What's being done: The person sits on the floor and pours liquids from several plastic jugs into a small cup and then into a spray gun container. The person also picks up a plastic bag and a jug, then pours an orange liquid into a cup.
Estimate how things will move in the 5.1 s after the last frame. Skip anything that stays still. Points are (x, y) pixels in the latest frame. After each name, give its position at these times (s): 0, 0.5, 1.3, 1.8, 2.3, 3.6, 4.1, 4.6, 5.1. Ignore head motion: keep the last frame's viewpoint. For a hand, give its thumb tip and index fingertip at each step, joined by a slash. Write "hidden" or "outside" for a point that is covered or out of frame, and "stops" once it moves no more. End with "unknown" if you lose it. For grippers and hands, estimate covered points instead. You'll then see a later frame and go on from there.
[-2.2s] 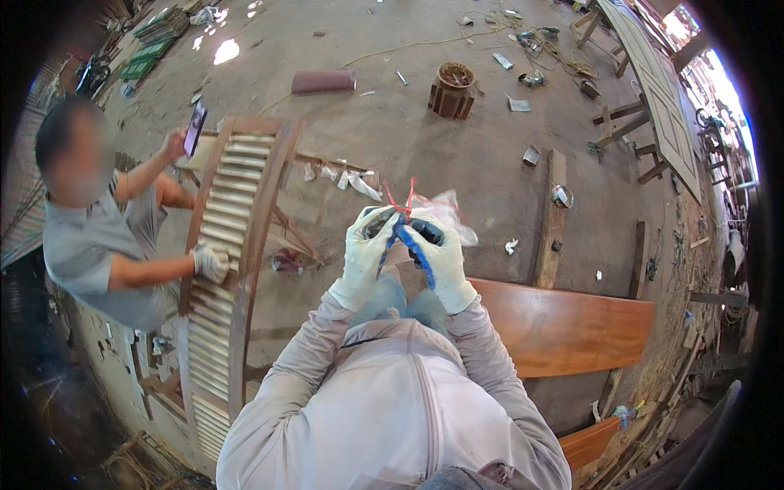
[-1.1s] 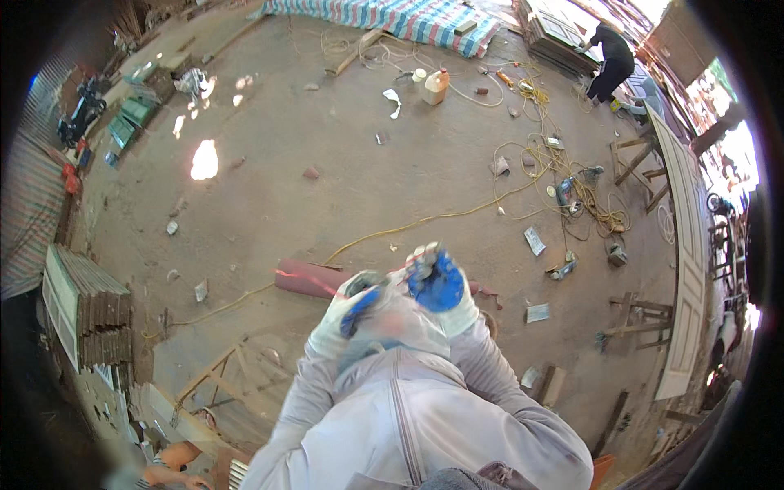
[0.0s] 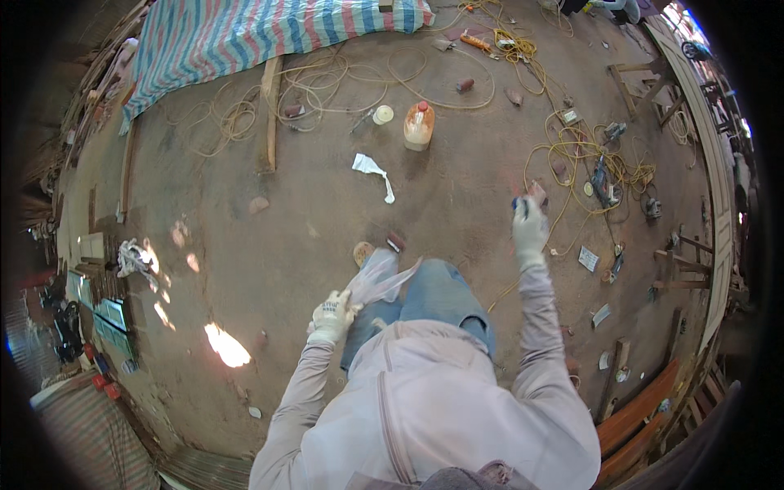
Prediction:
translucent pinkish-white plastic bag: (379, 279) (303, 217) (388, 152) (382, 147) hidden (392, 130) (389, 144) (391, 145) (398, 127)
thin red string: (459, 249) (407, 159) (404, 175) stops
left hand: (356, 306)/(343, 292) (294, 204)/(290, 201) (384, 154)/(388, 150) (382, 149)/(384, 145) (412, 138)/(410, 127) (428, 140)/(424, 129) stops
right hand: (518, 197)/(520, 196) (422, 154)/(418, 157) (437, 175)/(444, 173) (442, 121)/(448, 122) (419, 104)/(432, 106) (418, 113)/(424, 105) (416, 107)/(423, 99) stops

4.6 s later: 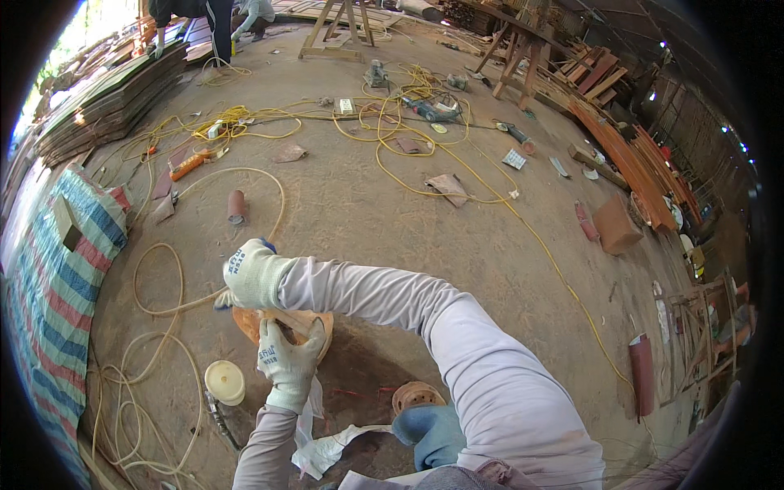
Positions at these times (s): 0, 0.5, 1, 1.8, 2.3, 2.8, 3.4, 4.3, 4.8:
translucent pinkish-white plastic bag: (309, 408) (269, 373) (278, 418) (268, 461) (262, 480) (270, 483) (281, 488) (274, 479) (276, 479)
orange-stained plastic jug: (284, 325) (280, 316) (274, 330) (274, 330) (274, 330) (274, 330) (274, 330) (277, 326) (316, 323)
red screw cap: (247, 288) (243, 289) (283, 279) (327, 315) hidden hidden (319, 399) stops
spray gun with white cup: (222, 387) (222, 387) (222, 387) (229, 383) (290, 416) (312, 421) (268, 441) (240, 413) (237, 403)
round cream cup lid: (224, 380) (224, 380) (224, 380) (235, 370) (298, 396) (312, 397) (329, 397) (348, 414) (348, 414)
left hand: (315, 324)/(284, 320) (325, 322)/(287, 319) (289, 447)/(273, 442) (228, 406)/(215, 403) (286, 436)/(278, 428) (303, 438)/(287, 428) (259, 454)/(241, 431) (239, 439)/(203, 421) (241, 434)/(214, 418)
right hand: (245, 316)/(234, 285) (239, 306)/(234, 279) (280, 296)/(263, 274) (315, 347)/(308, 332) (333, 418)/(298, 377) (324, 416)/(289, 430) (343, 426)/(309, 379) (295, 307)/(289, 277) (319, 303)/(310, 280)

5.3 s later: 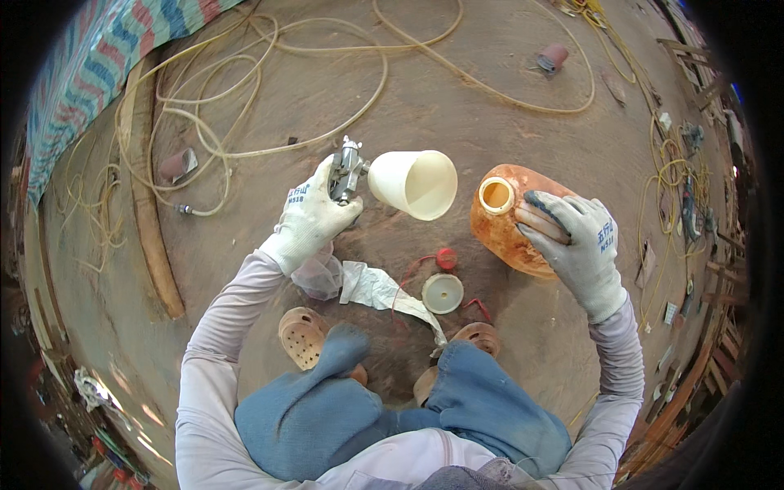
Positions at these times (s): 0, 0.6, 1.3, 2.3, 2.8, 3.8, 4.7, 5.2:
translucent pinkish-white plastic bag: (317, 274) (311, 273) (309, 273) (319, 280) (329, 275) (319, 271) (321, 254) (305, 275)
orange-stained plastic jug: (524, 222) (471, 208) (463, 204) (547, 221) (561, 222) (568, 220) stops
spray gun with white cup: (397, 180) (358, 186) (340, 189) (414, 209) (427, 208) (412, 173) stops
left hand: (355, 203)/(337, 161) (331, 211)/(310, 175) (318, 213)/(293, 179) (367, 217)/(359, 168) (379, 210)/(368, 155) (370, 204)/(360, 173) (338, 248)/(308, 220) (309, 304)/(299, 287)
right hand: (530, 230)/(537, 199) (462, 205)/(464, 181) (433, 193)/(426, 174) (565, 237)/(572, 205) (607, 246)/(615, 219) (486, 286)/(493, 261) (443, 300)/(438, 274) (449, 265)/(452, 246)

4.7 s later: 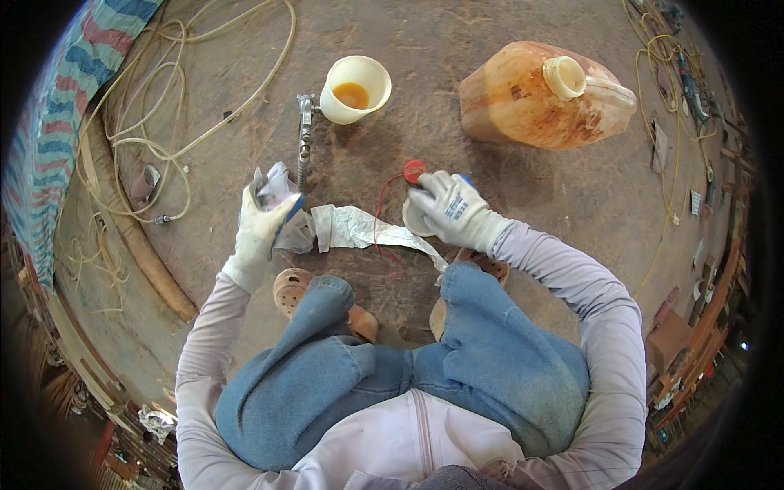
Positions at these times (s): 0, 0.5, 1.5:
translucent pinkish-white plastic bag: (287, 211) (283, 237) (276, 198)
red screw cap: (414, 171) (422, 173) (464, 183)
left hand: (297, 199)/(266, 182) (294, 265)/(283, 250) (221, 225)/(225, 201)
right hand: (430, 221)/(415, 195) (423, 181)/(421, 159) (353, 226)/(336, 178)

